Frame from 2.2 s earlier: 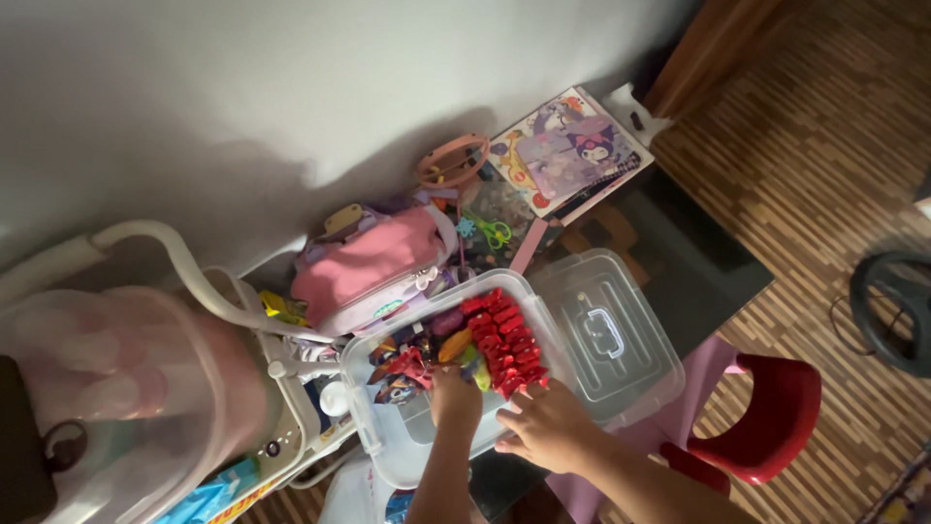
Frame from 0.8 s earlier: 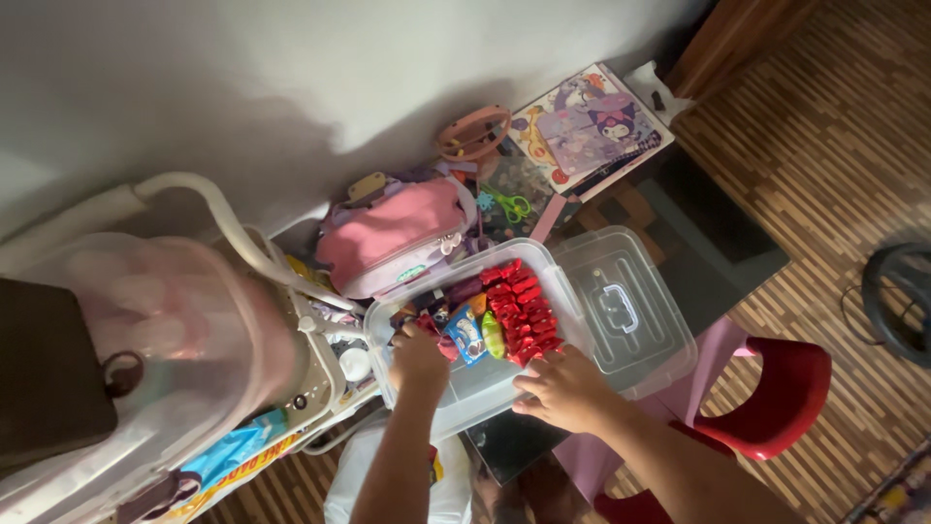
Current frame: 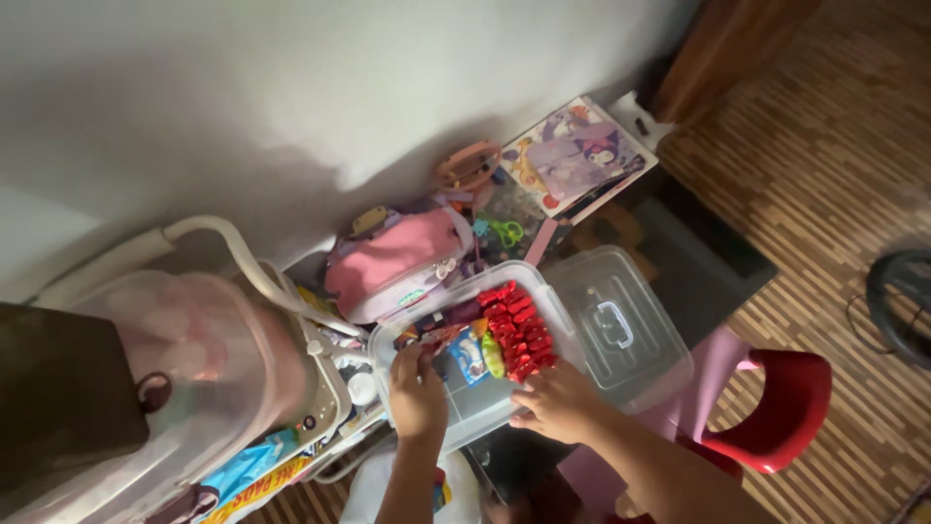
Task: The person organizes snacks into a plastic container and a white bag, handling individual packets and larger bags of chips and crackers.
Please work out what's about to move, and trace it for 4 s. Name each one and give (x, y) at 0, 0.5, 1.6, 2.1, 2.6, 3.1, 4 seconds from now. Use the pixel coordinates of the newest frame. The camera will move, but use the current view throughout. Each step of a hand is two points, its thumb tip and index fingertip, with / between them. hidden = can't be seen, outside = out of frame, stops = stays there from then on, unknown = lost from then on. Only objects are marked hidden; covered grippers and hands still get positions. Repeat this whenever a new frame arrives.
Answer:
red and white snack packet: (438, 339) (494, 398) stops
bunch of dark snack packets: (417, 332) (417, 332) (408, 350) (419, 350) (413, 360) (410, 360) (417, 368)
left hand: (423, 357)/(422, 349) (487, 400)/(491, 390) (442, 345)/(434, 317) (443, 339)/(441, 318) (438, 404)/(432, 390) (449, 401)/(443, 379) (472, 338)/(452, 335)

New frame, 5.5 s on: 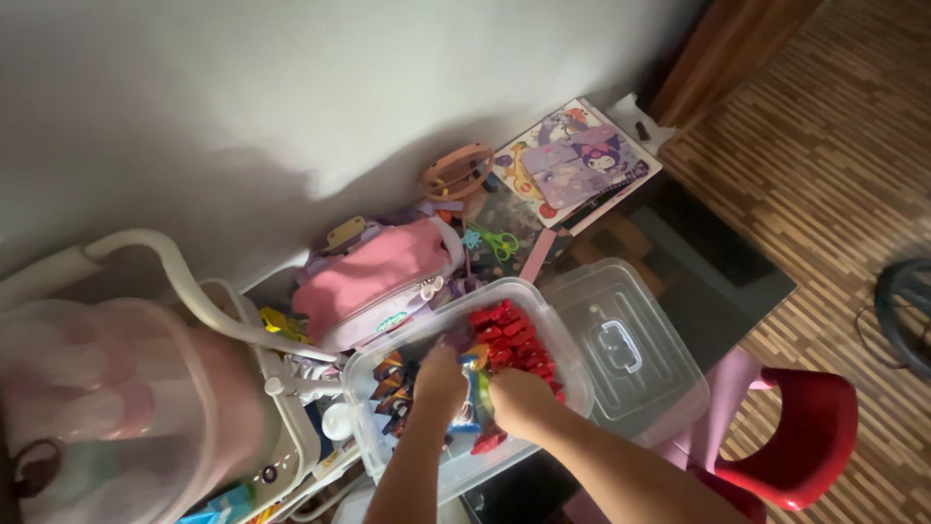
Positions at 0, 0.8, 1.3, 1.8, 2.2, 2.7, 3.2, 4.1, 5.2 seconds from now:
blue cookie packet: (467, 397) (441, 404) (655, 369) (596, 357) (598, 380) stops
green snack packet: (484, 387) (472, 394) (702, 322) (625, 349) stops
orange snack packet: (476, 354) (447, 358) (648, 319) (586, 314) (579, 322) stops
purple snack packet: (454, 344) (413, 348) (623, 317) hidden hidden hidden hidden hidden hidden
red and white snack packet: (487, 441) (487, 441) (487, 441) (487, 441) (457, 388) (442, 357) (615, 293) (600, 316) (600, 316)
left hand: (454, 366)/(453, 350) (425, 393)/(414, 383) (631, 338)/(617, 336) (620, 393)/(606, 367) (452, 396)/(451, 390) (491, 373)/(470, 362) (575, 425)/(571, 385) (405, 492)/(405, 488) outside
right hand: (505, 406)/(501, 402) (482, 389)/(477, 386) (711, 337)/(711, 321) (636, 372)/(638, 350) (630, 376)/(659, 340) (615, 396)/(616, 379) (601, 325)/(603, 311) (543, 405)/(543, 374) (455, 456)/(457, 420)

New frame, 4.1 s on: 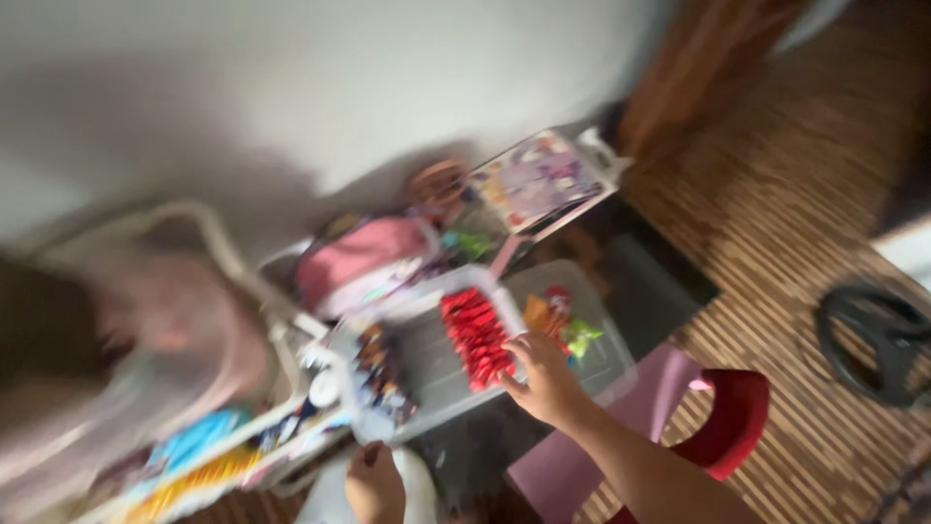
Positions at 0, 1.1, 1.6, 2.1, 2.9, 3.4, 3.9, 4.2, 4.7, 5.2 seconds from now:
large blue Combi bag: hidden outside outside (405, 516) (437, 428) (495, 441) (465, 470) (493, 516) (503, 519) (490, 523)
left hand: (385, 446)/(385, 444) outside (421, 516)/(418, 499) (396, 523)/(388, 517) (413, 490)/(404, 471) (442, 410)/(444, 412) (472, 411)/(492, 393) (454, 497)/(447, 463) (447, 487)/(456, 470) (462, 467)/(463, 459)
right hand: (507, 370)/(510, 343) (431, 403)/(437, 375) (442, 400)/(444, 376) (452, 399)/(454, 378) (479, 430)/(487, 351) (528, 455)/(562, 354) (496, 415)/(492, 384) (534, 420)/(543, 413) (533, 433)/(540, 429) (481, 457)/(478, 446)

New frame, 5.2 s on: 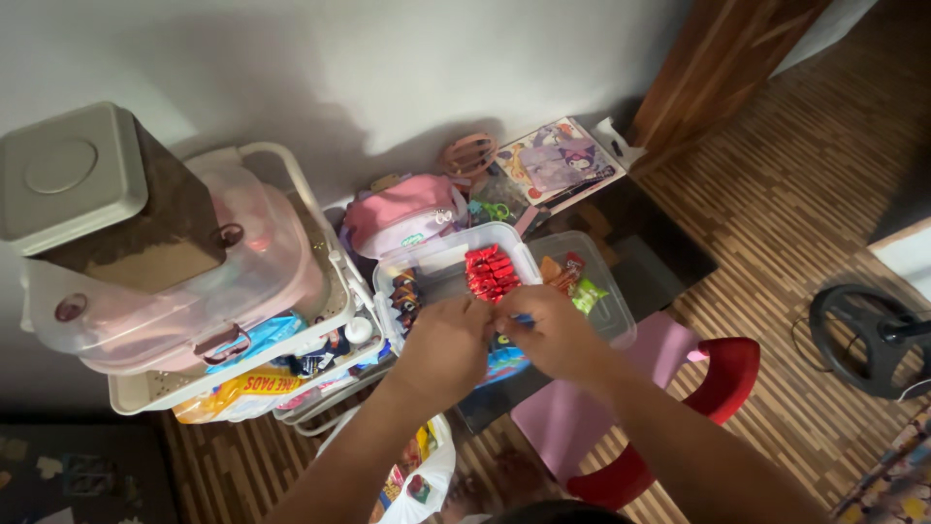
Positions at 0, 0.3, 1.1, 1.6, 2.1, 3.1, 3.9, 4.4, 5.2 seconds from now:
large blue Combi bag: (506, 354) (511, 345) (512, 328) (540, 360) (561, 385) (561, 406) (549, 335) (549, 338) (533, 379)
left hand: (483, 333)/(484, 325) (489, 332)/(499, 323) (452, 281)/(453, 283) (543, 333)/(549, 287) (563, 356)/(560, 341) (553, 396)/(556, 373) (415, 276)/(415, 278) (484, 321)/(478, 269) (510, 383)/(514, 357)
right hand: (498, 324)/(495, 317) (502, 312)/(500, 308) (546, 265)/(540, 271) (571, 265)/(565, 270) (561, 276)/(562, 279) (564, 371)/(556, 365) (637, 313)/(628, 315) (624, 305)/(616, 308) (564, 343)/(562, 345)

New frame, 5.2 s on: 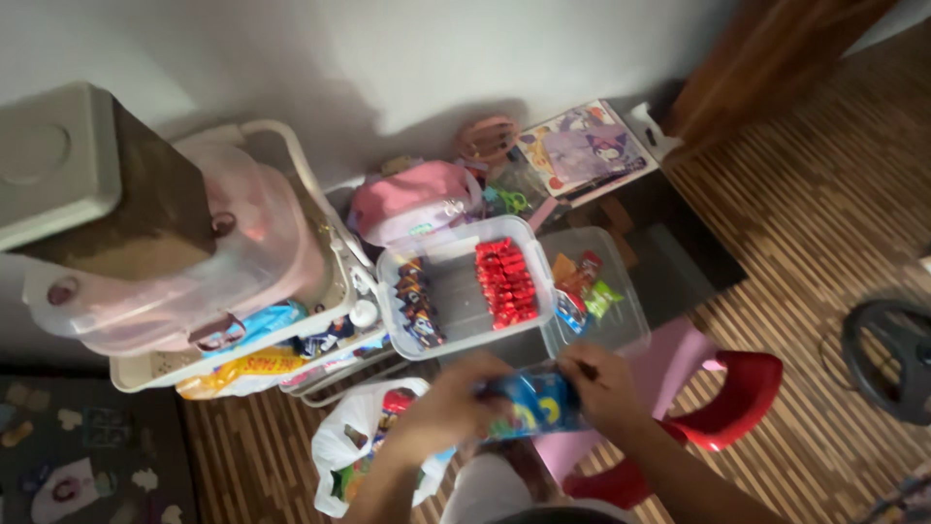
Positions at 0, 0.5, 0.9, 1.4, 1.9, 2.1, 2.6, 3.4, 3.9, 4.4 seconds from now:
large blue Combi bag: (527, 405) (496, 372) (501, 373) (498, 357) (507, 349) (493, 361) (506, 379) (518, 346) (496, 357) (540, 277)
small blue Combi packet: hidden hidden hidden hidden hidden (475, 321) (439, 286) (433, 276) stops
small blue Combi packet: hidden hidden hidden hidden hidden hidden hidden hidden (466, 281) (443, 295)
left hand: (500, 414)/(507, 386) (423, 285)/(412, 267) (424, 287)/(422, 289) (474, 284)/(478, 287) (500, 370)/(496, 321) (468, 319)/(469, 307) (436, 302)/(431, 297) (513, 353)/(519, 302) (442, 277)/(440, 266) (436, 299)/(438, 294)
right hand: (564, 363)/(562, 365) (547, 342)/(543, 343) (554, 349)/(552, 344) (549, 329)/(540, 326) (528, 322)/(529, 327) (531, 326)/(527, 328) (551, 349)/(549, 353) (536, 321)/(533, 323) (530, 313)/(522, 321) (588, 243)/(581, 246)

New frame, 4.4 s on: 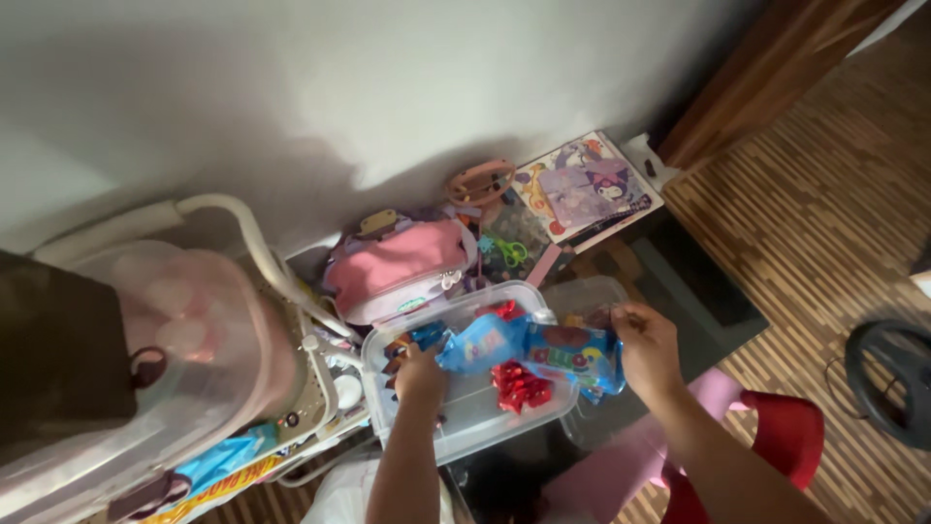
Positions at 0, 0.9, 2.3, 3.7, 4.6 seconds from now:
large blue Combi bag: (561, 354) (576, 402) (617, 435) (613, 437) (558, 478)
left hand: (434, 367)/(436, 359) (560, 429)/(557, 358) (440, 381)/(441, 374) (470, 379)/(467, 380) (543, 480)/(529, 417)
right hand: (617, 313)/(608, 315) (586, 361)/(576, 331) (654, 447)/(624, 433) (649, 438)/(624, 423) (589, 468)/(551, 454)

